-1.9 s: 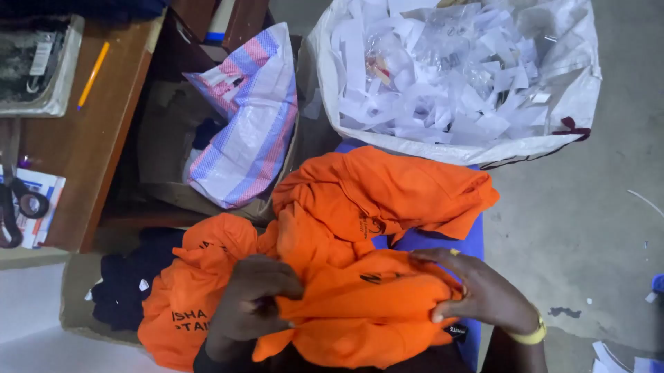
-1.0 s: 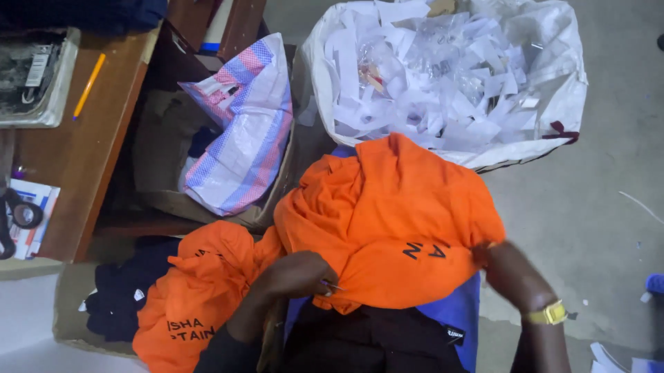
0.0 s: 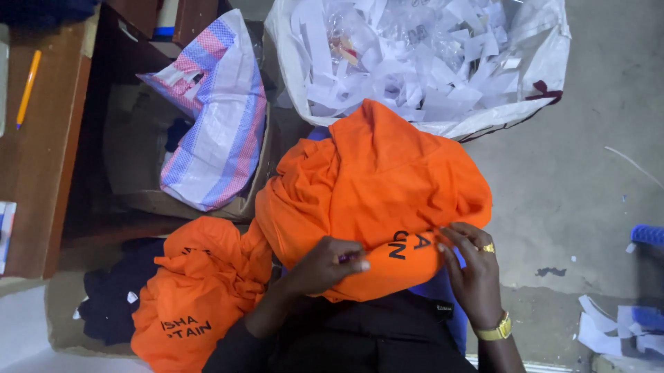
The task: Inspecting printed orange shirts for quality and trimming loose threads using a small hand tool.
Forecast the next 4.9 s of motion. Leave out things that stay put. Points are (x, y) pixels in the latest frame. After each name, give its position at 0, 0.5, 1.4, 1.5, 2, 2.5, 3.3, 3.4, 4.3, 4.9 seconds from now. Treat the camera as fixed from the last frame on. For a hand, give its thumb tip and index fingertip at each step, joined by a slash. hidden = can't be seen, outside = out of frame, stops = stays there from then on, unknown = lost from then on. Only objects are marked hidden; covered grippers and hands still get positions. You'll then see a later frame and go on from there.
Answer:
small thread snips: hidden hidden (418, 240) (420, 242) (380, 241) (370, 231) (347, 207) (354, 198) (393, 241) (399, 242)
left hand: (370, 262)/(347, 268) (409, 249)/(410, 218) (417, 246)/(417, 234) (417, 245)/(418, 238) (400, 247)/(385, 247) (412, 300)/(422, 307) (348, 194)/(350, 189) (340, 196)/(357, 167) (399, 263)/(400, 239) (398, 261)/(399, 240)
right hand: (442, 246)/(442, 228) (438, 239)/(435, 233) (438, 239)/(436, 246) (434, 242)/(431, 249) (457, 241)/(456, 260) (430, 233)/(415, 235) (399, 266)/(427, 277) (408, 251)/(394, 246) (432, 241)/(419, 236) (440, 242)/(424, 241)

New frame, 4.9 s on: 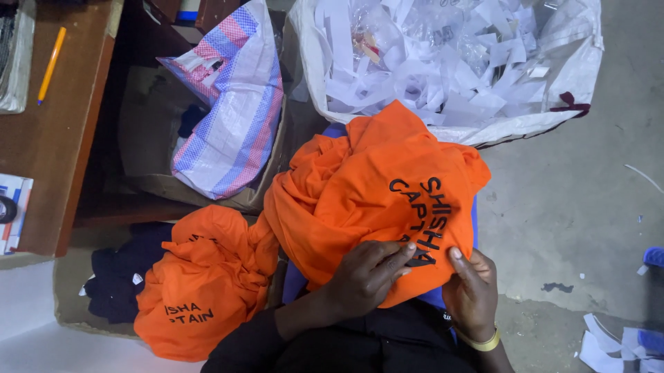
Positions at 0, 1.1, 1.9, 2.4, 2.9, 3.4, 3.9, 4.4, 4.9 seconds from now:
small thread snips: (412, 247) (412, 254) (431, 284) (419, 258) stops
left hand: (410, 266)/(413, 245) (403, 264)/(412, 250) (413, 294)/(434, 284) (416, 274)/(421, 252) (416, 277)/(424, 256) (413, 275)/(420, 255) (411, 276)/(418, 255) (414, 275)/(419, 253) (413, 268)/(423, 257)
right hand: (454, 250)/(437, 246) (443, 255)/(433, 269) (460, 254)/(446, 236) (454, 254)/(434, 256) (453, 256)/(433, 250) (451, 256)/(435, 246) (452, 256)/(434, 248) (452, 256)/(435, 248) (453, 255)/(435, 255)

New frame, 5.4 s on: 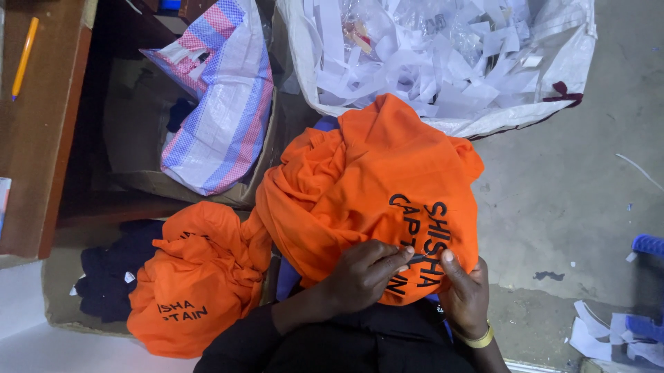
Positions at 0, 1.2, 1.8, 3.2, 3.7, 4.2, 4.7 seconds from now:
small thread snips: (408, 255) (407, 256) (414, 255) (416, 260) (417, 261) (416, 261) (422, 261)
left hand: (400, 261)/(412, 250) (399, 259)/(411, 247) (408, 268)/(416, 249) (409, 275)/(420, 254) (403, 266)/(419, 252) (402, 265)/(416, 253) (416, 277)/(423, 255)
right hand: (446, 250)/(428, 243) (441, 254)/(426, 251) (458, 244)/(429, 224) (459, 227)/(442, 247) (455, 227)/(453, 261) (454, 228)/(449, 260) (464, 237)/(447, 268)

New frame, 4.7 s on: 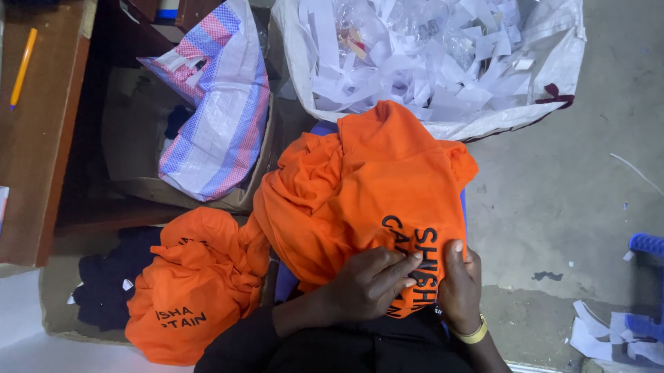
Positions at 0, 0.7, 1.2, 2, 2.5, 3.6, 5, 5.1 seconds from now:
small thread snips: (417, 262) (417, 263) (416, 263) (404, 248) (400, 241) (407, 244) stops
left hand: (413, 278)/(418, 256) (411, 279)/(420, 255) (403, 270)/(417, 257) (400, 261)/(403, 240) (398, 247)/(400, 233) (398, 250)/(403, 234) (402, 247)/(409, 232) (400, 245)/(408, 231)
right hand: (459, 238)/(442, 269) (461, 237)/(443, 272) (450, 241)/(443, 278) (443, 243)/(429, 242) (449, 239)/(422, 233) (434, 235)/(427, 232) (442, 230)/(436, 237) (443, 230)/(438, 236)

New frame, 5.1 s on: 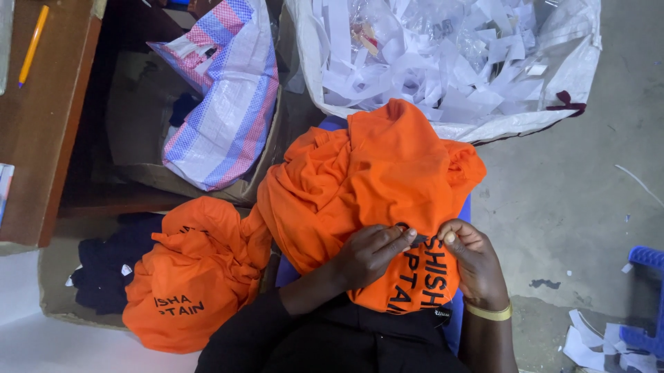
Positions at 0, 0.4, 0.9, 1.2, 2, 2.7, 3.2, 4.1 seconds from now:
left hand: (408, 244)/(417, 231) (408, 248)/(415, 232) (406, 237)/(415, 225) (398, 232)/(416, 230) (408, 260)/(415, 241) stops
right hand: (450, 233)/(444, 238) (452, 231)/(446, 238) (444, 245)/(436, 245) (444, 243)/(436, 244) (437, 242)/(453, 231) stops

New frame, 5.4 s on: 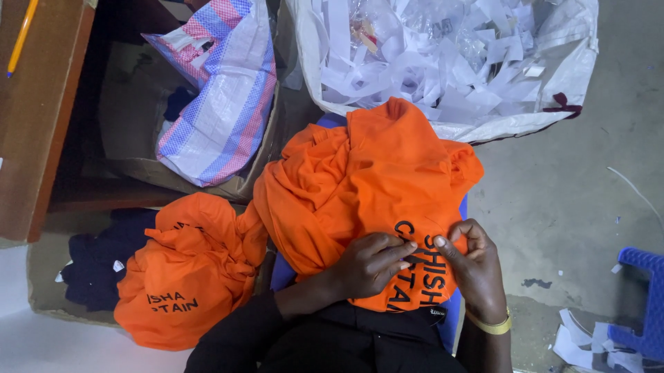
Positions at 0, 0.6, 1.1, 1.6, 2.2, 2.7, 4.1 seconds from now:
left hand: (407, 263)/(414, 244) (408, 263)/(415, 243) (408, 262)/(415, 244) (407, 262)/(415, 244) (408, 262)/(414, 244) (408, 262)/(415, 244) (404, 249)/(416, 241)
right hand: (438, 237)/(451, 244) (438, 237)/(451, 243) (437, 236)/(452, 245) (437, 236)/(450, 243) (438, 237)/(450, 243) (437, 236)/(450, 244) (448, 234)/(456, 221)

